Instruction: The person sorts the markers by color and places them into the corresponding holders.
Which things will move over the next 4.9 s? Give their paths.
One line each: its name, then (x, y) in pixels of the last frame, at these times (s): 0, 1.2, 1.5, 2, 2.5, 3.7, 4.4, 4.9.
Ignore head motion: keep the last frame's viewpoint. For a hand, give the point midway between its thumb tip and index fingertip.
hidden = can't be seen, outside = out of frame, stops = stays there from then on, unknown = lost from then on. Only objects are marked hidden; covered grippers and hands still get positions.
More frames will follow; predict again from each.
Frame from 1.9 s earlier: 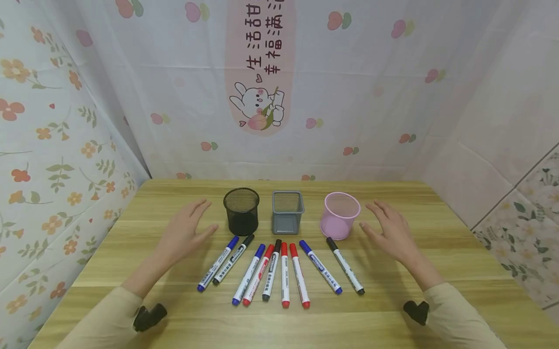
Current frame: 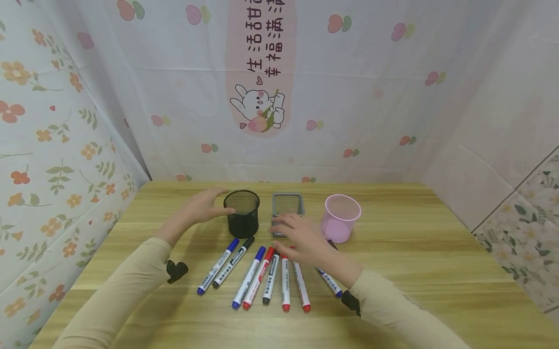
black-capped white marker: (233, 263) (233, 263) (234, 262) (235, 263) (237, 265) (239, 268) (251, 234) (253, 215)
right hand: (273, 240) (228, 281) (227, 279) (227, 280) (229, 285) (231, 272) (249, 223) (252, 201)

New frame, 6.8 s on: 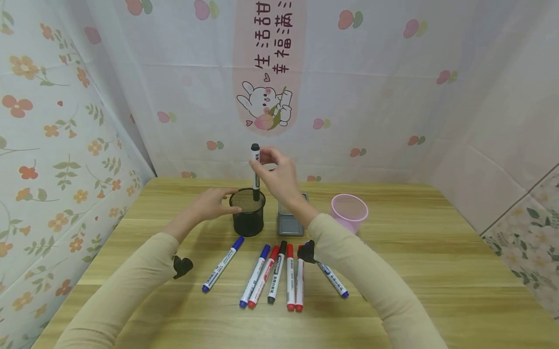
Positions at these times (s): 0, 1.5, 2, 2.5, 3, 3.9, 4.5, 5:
black-capped white marker: (256, 173) (249, 190) (249, 200) (249, 203) stops
right hand: (256, 156) (249, 177) (250, 188) (248, 193) (251, 196) (261, 188) (271, 196) (270, 247)

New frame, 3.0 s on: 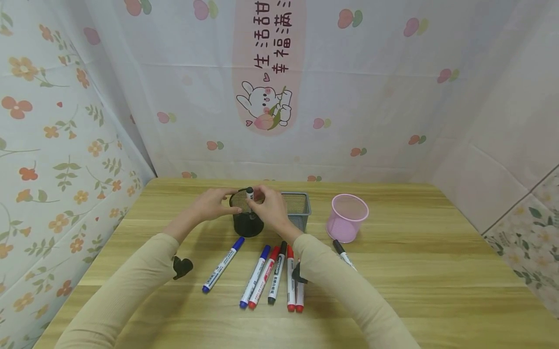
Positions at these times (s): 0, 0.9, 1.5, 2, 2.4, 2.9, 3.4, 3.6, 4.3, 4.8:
black-capped white marker: (278, 272) (278, 272) (278, 272) (278, 272) (278, 272) (278, 273) (279, 275) (278, 274) (279, 270) (279, 248)
right hand: (250, 196) (261, 188) (271, 196) (270, 247) (280, 284) (278, 291) (277, 294) (276, 291) (277, 270) (279, 242)

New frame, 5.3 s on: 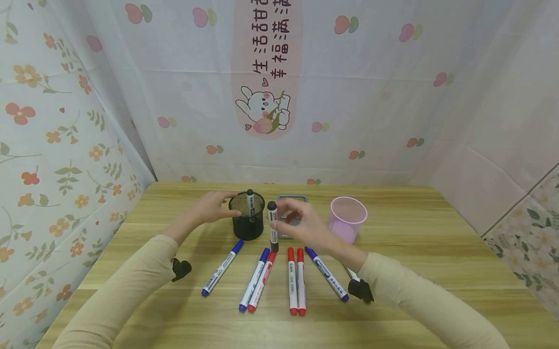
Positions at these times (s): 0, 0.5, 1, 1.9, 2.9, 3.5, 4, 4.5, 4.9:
black-capped white marker: (273, 227) (271, 209) (272, 193) (266, 178) (259, 179) (254, 187) (253, 198) (253, 206) (254, 207)
right hand: (274, 221) (271, 199) (273, 182) (267, 165) (258, 168) (254, 176) (253, 191) (253, 200) (253, 200)

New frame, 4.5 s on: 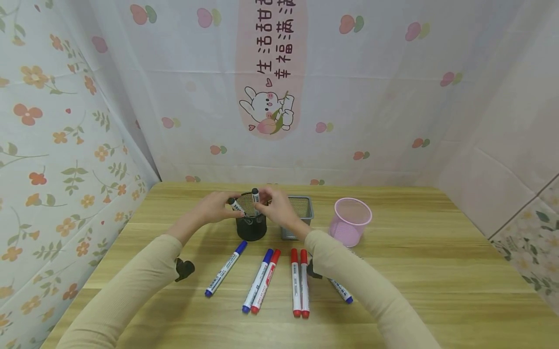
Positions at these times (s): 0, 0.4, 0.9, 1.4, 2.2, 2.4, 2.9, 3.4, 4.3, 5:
right hand: (256, 201) (257, 200) (263, 190) (274, 200) (297, 236) (302, 246) (316, 263) (330, 278) (370, 287) (369, 291)

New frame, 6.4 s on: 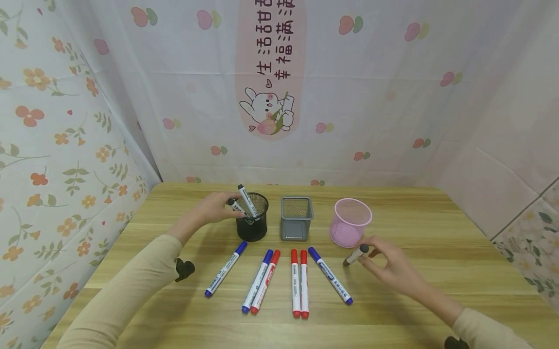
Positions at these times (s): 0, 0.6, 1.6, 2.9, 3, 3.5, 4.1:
black-capped white marker: (355, 255) (342, 248) (284, 217) (257, 179) (256, 179) (250, 186) (251, 198)
right hand: (361, 255) (348, 243) (289, 208) (260, 166) (259, 166) (252, 175) (251, 190)

